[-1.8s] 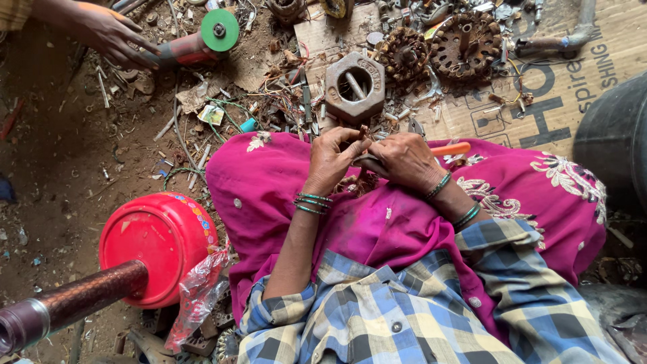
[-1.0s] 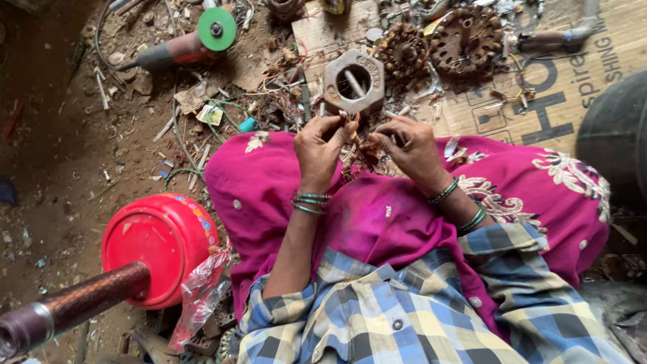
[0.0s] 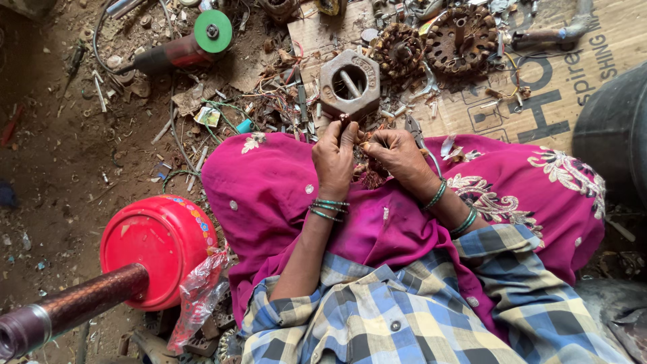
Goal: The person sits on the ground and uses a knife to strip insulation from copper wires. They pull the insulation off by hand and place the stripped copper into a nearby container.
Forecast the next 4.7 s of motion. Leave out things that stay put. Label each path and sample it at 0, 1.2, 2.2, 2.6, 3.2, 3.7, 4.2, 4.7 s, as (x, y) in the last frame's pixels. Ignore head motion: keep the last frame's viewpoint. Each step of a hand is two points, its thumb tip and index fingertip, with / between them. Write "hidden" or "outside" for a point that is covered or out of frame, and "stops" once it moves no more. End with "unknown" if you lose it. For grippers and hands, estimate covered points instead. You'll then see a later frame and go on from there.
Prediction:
orange-handled knife: hidden hidden (401, 120) (451, 109) stops
tangled copper wire bundle: (361, 147) (356, 137) (323, 120) (372, 131) (379, 133) (365, 134) (388, 152) (428, 79)
left hand: (354, 124)/(353, 132) (360, 128)/(363, 129) (314, 113)/(321, 110) (366, 127)/(367, 118) (378, 129)/(370, 130) (363, 128)/(369, 142) (316, 104)/(314, 97) (427, 87)/(426, 61)
right hand: (366, 145)/(371, 157) (365, 142)/(364, 154) (399, 119)/(411, 102) (376, 140)/(375, 144) (374, 146)/(377, 163) (366, 154)/(367, 162) (411, 130)/(417, 150) (433, 89)/(434, 108)

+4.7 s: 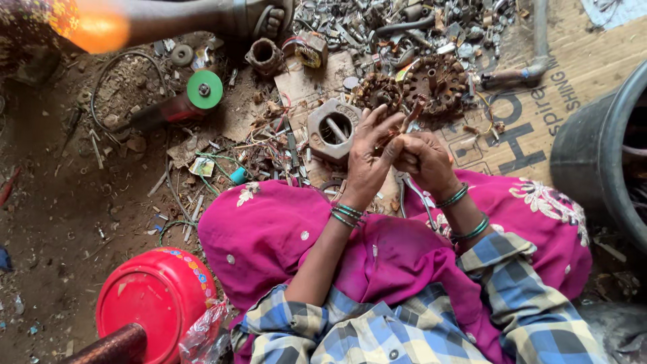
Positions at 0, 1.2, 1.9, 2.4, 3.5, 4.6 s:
tangled copper wire bundle: (402, 131) (374, 122) (397, 132) (377, 128) (374, 129) (386, 159)
left hand: (401, 141)/(398, 117) (361, 114)/(374, 123) (408, 136)/(382, 124) (391, 126)/(376, 143) (363, 118)/(375, 130) (378, 134)/(392, 149)
right hand: (409, 139)/(412, 156) (412, 119)/(403, 126) (393, 145)/(384, 143) (385, 141)/(384, 148) (384, 141)/(380, 156) (404, 138)/(410, 152)

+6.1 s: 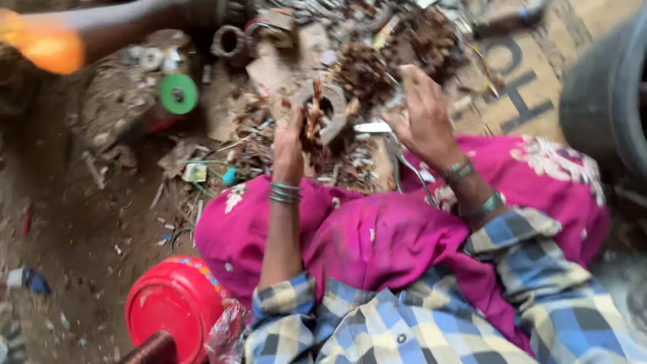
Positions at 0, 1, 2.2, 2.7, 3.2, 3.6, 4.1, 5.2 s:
tangled copper wire bundle: (314, 123) (355, 128) (355, 111) (349, 105) (341, 124) (359, 100) (369, 105) (362, 109)
left hand: (281, 123)/(292, 109) (350, 96)/(356, 106) (344, 97)/(361, 90) (347, 94)/(353, 99) (335, 97)/(347, 103) (354, 103)/(351, 91) (374, 126)/(373, 109) (370, 108)/(352, 96)
right hand: (379, 121)/(396, 75) (357, 121)/(354, 118) (371, 112)/(371, 103) (359, 110)/(374, 121) (349, 131)/(362, 143) (376, 102)/(374, 116) (384, 91)/(393, 107) (376, 111)/(371, 120)

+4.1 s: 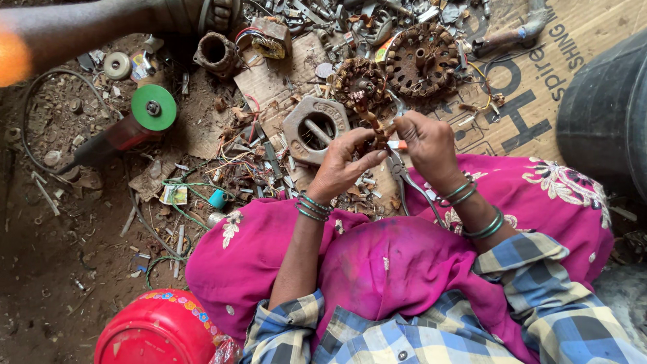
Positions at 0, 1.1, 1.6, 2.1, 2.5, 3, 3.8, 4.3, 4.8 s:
tangled copper wire bundle: (378, 133) (369, 136) (368, 102) (362, 115) (360, 123) (353, 125) (342, 128) (352, 133) (363, 140)
small hank of copper strands: hidden hidden hidden hidden hidden hidden (434, 79) outside hidden
left hand: (385, 156)/(383, 137) (379, 136)/(359, 123) (366, 95)/(373, 98) (357, 105)/(363, 107) (312, 65)/(337, 92) (258, 25)/(284, 42) (272, 74)/(302, 97) (285, 93)/(314, 105) (297, 99)/(323, 111)
right hand: (396, 121)/(401, 134) (384, 138)/(376, 144) (384, 121)/(381, 141) (378, 137)/(385, 153) (373, 132)/(380, 154) (374, 141)/(372, 151) (428, 119)/(428, 108) (615, 96)/(645, 73) (380, 152)/(376, 139)

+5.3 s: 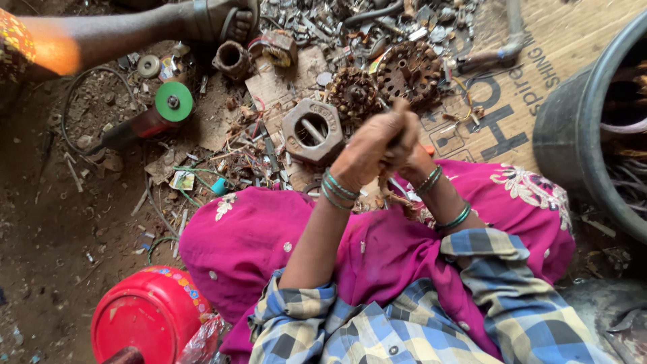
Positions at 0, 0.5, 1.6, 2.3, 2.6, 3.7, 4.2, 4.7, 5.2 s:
tangled copper wire bundle: (389, 167) (354, 153) (352, 157) (361, 136) (365, 142) (372, 123) (358, 133) (378, 128) (382, 134)
left hand: (385, 94)/(394, 132) (311, 78)/(334, 106) (291, 113)/(314, 134) (309, 122)/(335, 139) (340, 117)/(350, 149) (357, 135)/(359, 136) (358, 137)/(351, 131) (362, 146)/(366, 139) (379, 154)/(369, 155)
right hand: (375, 127)/(371, 119) (362, 151)/(354, 140) (395, 107)/(390, 96) (369, 133)/(367, 130) (364, 142)/(362, 141) (379, 129)/(374, 126) (369, 144)/(370, 144) (386, 117)/(375, 112) (381, 124)/(375, 118)

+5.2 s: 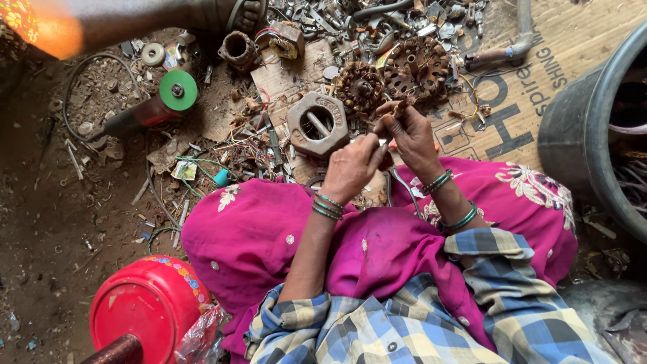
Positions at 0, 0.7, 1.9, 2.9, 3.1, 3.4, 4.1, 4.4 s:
tangled copper wire bundle: (387, 126) (424, 102) (444, 116) (416, 105) (427, 101) (411, 113) (395, 117) (390, 117)
left hand: (384, 147)/(373, 148) (384, 162)/(372, 139) (403, 224)/(391, 222) (399, 123)/(407, 121) (400, 133)/(406, 120) (393, 134)/(394, 121) (377, 127)/(365, 103) (379, 126)/(374, 118)
right hand: (386, 116)/(380, 110) (443, 71)/(433, 77) (446, 78)/(433, 101) (436, 85)/(426, 84) (443, 81)/(429, 90) (418, 93)/(410, 103) (414, 103)/(412, 102) (413, 101)/(414, 103)

